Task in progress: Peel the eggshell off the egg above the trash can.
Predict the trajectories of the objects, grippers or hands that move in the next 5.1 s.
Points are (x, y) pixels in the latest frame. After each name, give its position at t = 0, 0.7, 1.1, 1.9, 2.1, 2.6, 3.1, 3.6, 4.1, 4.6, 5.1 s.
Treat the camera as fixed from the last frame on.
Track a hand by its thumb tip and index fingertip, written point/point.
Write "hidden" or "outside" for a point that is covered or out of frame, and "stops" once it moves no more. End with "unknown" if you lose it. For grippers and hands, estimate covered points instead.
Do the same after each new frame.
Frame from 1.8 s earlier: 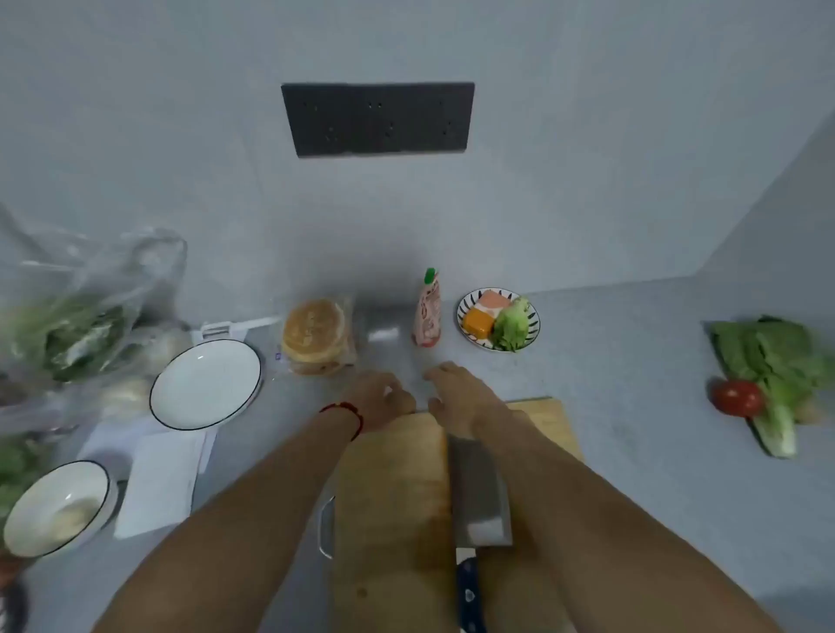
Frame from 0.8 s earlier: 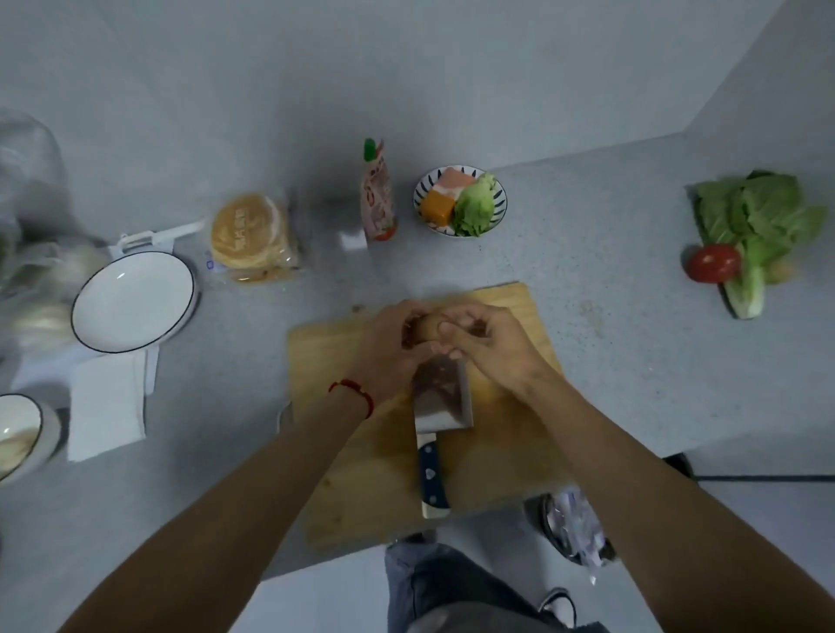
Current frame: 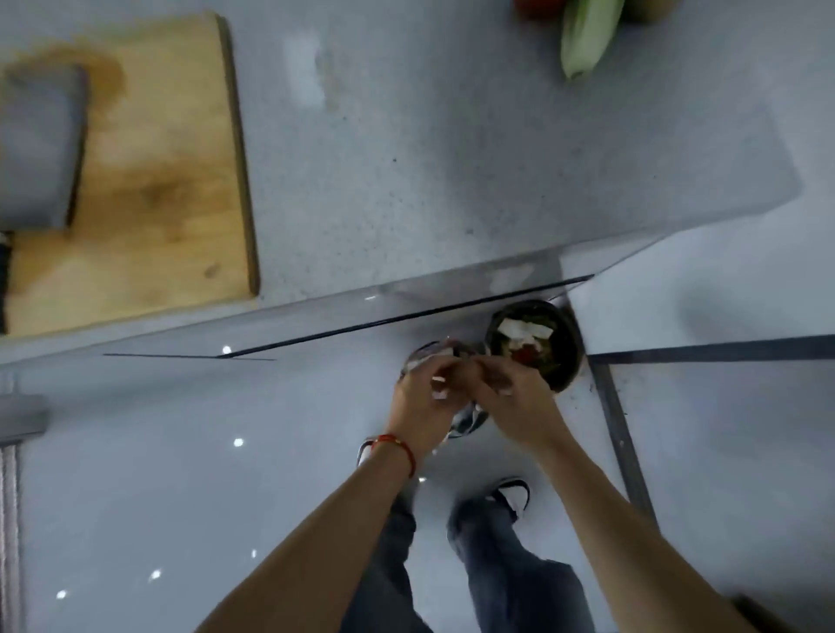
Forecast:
brown boiled egg: (463, 375) (436, 359) (439, 366) (444, 368) (445, 365) (448, 364) (448, 364) (442, 365) (440, 365) (440, 371) (443, 374)
left hand: (466, 393)/(467, 367) (442, 369)/(435, 354) (443, 375)/(438, 361) (450, 375)/(442, 361) (447, 374)/(440, 358) (447, 372)/(441, 357) (446, 371)/(439, 358) (444, 371)/(436, 355) (446, 373)/(437, 355) (446, 377)/(448, 357) (444, 381)/(438, 363)
right hand: (466, 369)/(465, 362) (441, 362)/(435, 348) (446, 368)/(441, 357) (452, 369)/(447, 353) (452, 370)/(447, 354) (454, 371)/(448, 352) (454, 372)/(450, 351) (461, 369)/(464, 373) (457, 374)/(457, 373) (455, 382)/(454, 378) (453, 385)/(456, 383)

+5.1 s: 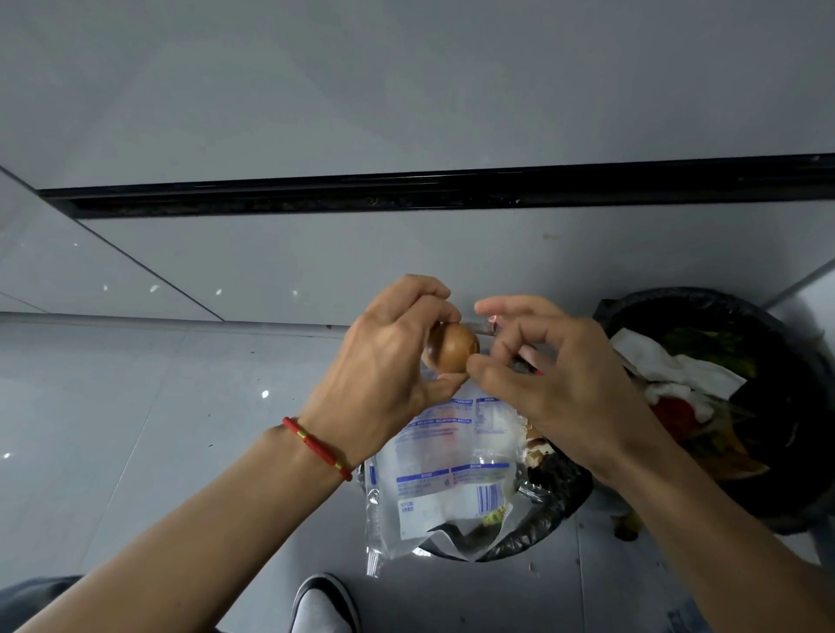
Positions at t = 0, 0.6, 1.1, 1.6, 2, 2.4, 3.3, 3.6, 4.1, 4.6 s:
brown boiled egg: (451, 347) (480, 342) (483, 336) (484, 326) (475, 327) (472, 327) (459, 322) (461, 331) (461, 333) (456, 324)
left hand: (454, 380)/(450, 329) (489, 374)/(483, 317) (480, 365)/(468, 311) (480, 356)/(469, 303) (475, 342)/(462, 293) (471, 343)/(462, 303) (483, 358)/(462, 293) (492, 368)/(470, 300) (491, 371)/(483, 295) (485, 359)/(469, 298)
right hand: (468, 365)/(480, 372) (481, 358)/(484, 316) (484, 352)/(487, 304) (492, 358)/(497, 294) (504, 343)/(505, 311) (519, 328)/(516, 316) (503, 347)/(520, 369) (500, 339)/(505, 338) (500, 347)/(500, 350) (507, 359)/(509, 366)

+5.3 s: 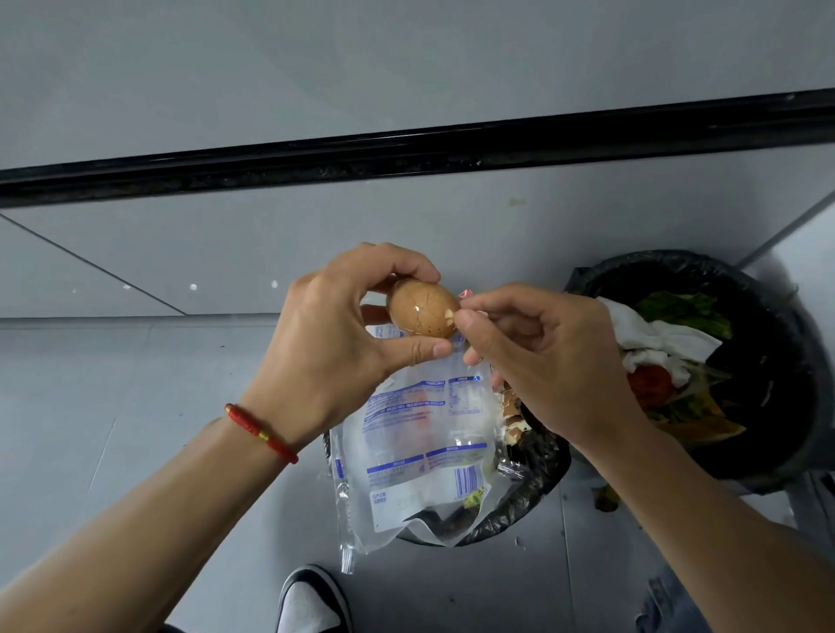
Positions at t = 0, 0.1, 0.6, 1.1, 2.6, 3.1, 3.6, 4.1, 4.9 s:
brown boiled egg: (423, 308) (424, 313) (431, 314) (430, 317) (434, 327) (430, 323) (434, 331) (440, 337) (428, 325)
left hand: (456, 346)/(435, 277) (457, 352)/(436, 284) (461, 350)/(443, 283) (456, 352)/(442, 290) (448, 357)/(453, 296) (440, 354)/(444, 292) (450, 365)/(451, 300) (448, 371)/(456, 307) (445, 361)/(430, 295)
right hand: (467, 310)/(465, 306) (465, 316)/(458, 311) (474, 303)/(470, 301) (476, 308)/(473, 311) (483, 305)/(481, 318) (476, 321)/(494, 336) (467, 323)/(473, 330) (472, 346)/(481, 349) (464, 324)/(462, 326)

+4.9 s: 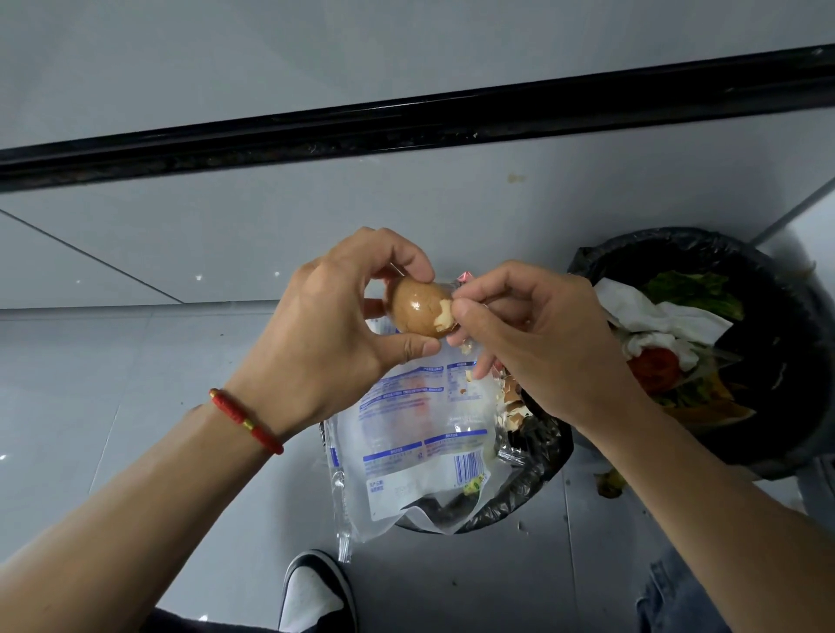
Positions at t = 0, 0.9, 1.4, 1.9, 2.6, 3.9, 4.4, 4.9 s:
left hand: (441, 345)/(424, 276) (446, 298)/(439, 278) (429, 310)/(441, 263) (432, 323)/(439, 270) (442, 335)/(450, 276) (426, 317)/(439, 262) (444, 333)/(440, 281) (442, 340)/(441, 286)
right hand: (461, 306)/(459, 309) (478, 279)/(470, 284) (484, 286)/(481, 301) (467, 295)/(472, 299) (470, 288)/(457, 295) (489, 301)/(483, 303) (477, 285)/(464, 294) (483, 300)/(461, 305)

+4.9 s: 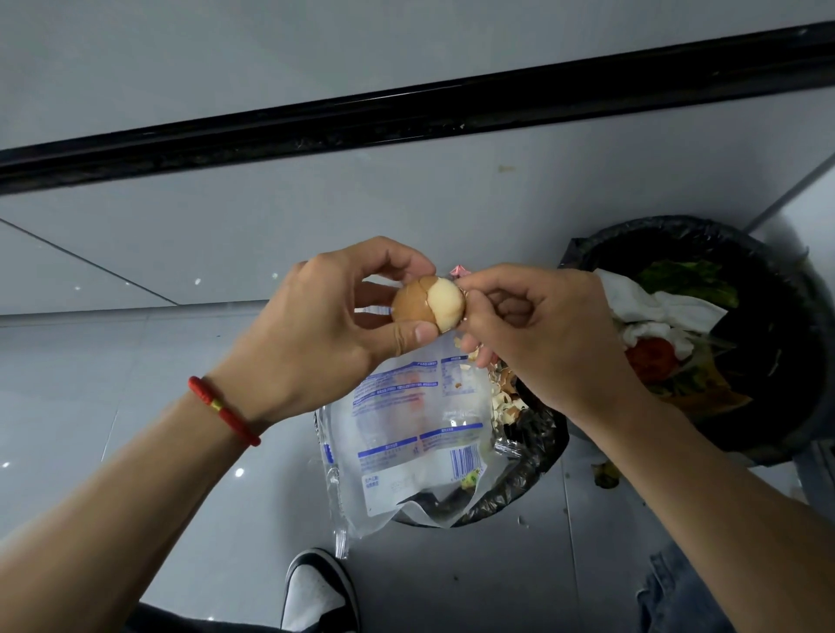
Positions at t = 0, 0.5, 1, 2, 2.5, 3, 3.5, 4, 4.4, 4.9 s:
brown boiled egg: (428, 305) (427, 299) (428, 296) (429, 295) (429, 275) (429, 256) (430, 250) (436, 259) (450, 278) (461, 288)
strip of eggshell: hidden hidden hidden hidden (475, 273) (482, 271) (497, 286) (472, 376) stops
left hand: (434, 333)/(431, 279) (441, 340)/(437, 269) (437, 336)/(423, 271) (445, 337)/(433, 268) (407, 289)/(430, 266) (419, 282)/(440, 255) (395, 261)/(427, 237) (403, 269)/(426, 249) (440, 314)/(433, 257) (451, 326)/(453, 264)
right hand: (475, 292)/(453, 298) (470, 291)/(456, 300) (470, 279)/(462, 304) (468, 287)/(463, 301) (489, 273)/(489, 291) (505, 278)/(499, 289) (519, 302)/(517, 311) (479, 332)/(484, 353) (471, 292)/(476, 325) (485, 311)/(486, 330)

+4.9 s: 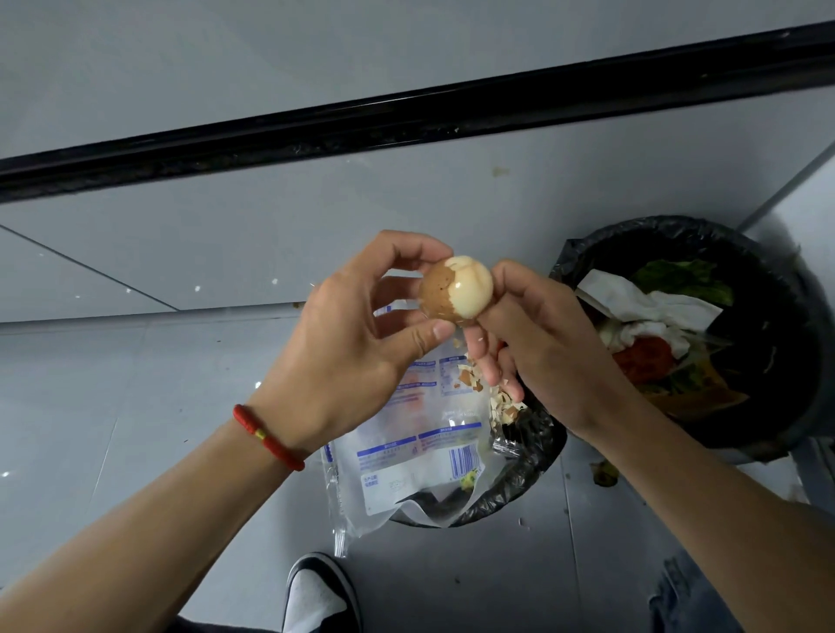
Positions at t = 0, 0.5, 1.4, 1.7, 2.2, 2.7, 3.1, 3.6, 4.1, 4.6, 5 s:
brown boiled egg: (457, 288) (446, 299) (444, 289) (446, 289) (453, 280) (443, 288) (448, 286) (441, 277) (425, 254) (439, 277) (447, 286)
curved piece of eggshell: hidden hidden hidden hidden hidden hidden hidden (495, 282) (514, 275) (462, 365) (462, 365)
left hand: (447, 326)/(448, 264) (456, 344)/(442, 272) (454, 330)/(423, 286) (453, 326)/(424, 282) (450, 318)/(444, 279) (456, 333)/(450, 283) (453, 326)/(446, 274) (428, 308)/(448, 282) (425, 292)/(434, 258) (448, 321)/(428, 268) (466, 331)/(436, 278)
right hand: (481, 310)/(482, 330) (475, 324)/(489, 353) (481, 284)/(488, 328) (492, 282)/(489, 322) (496, 273)/(494, 315) (486, 282)/(488, 323) (489, 279)/(491, 321) (501, 279)/(508, 323) (517, 272)/(520, 318) (475, 276)/(483, 285) (498, 268)/(497, 292)

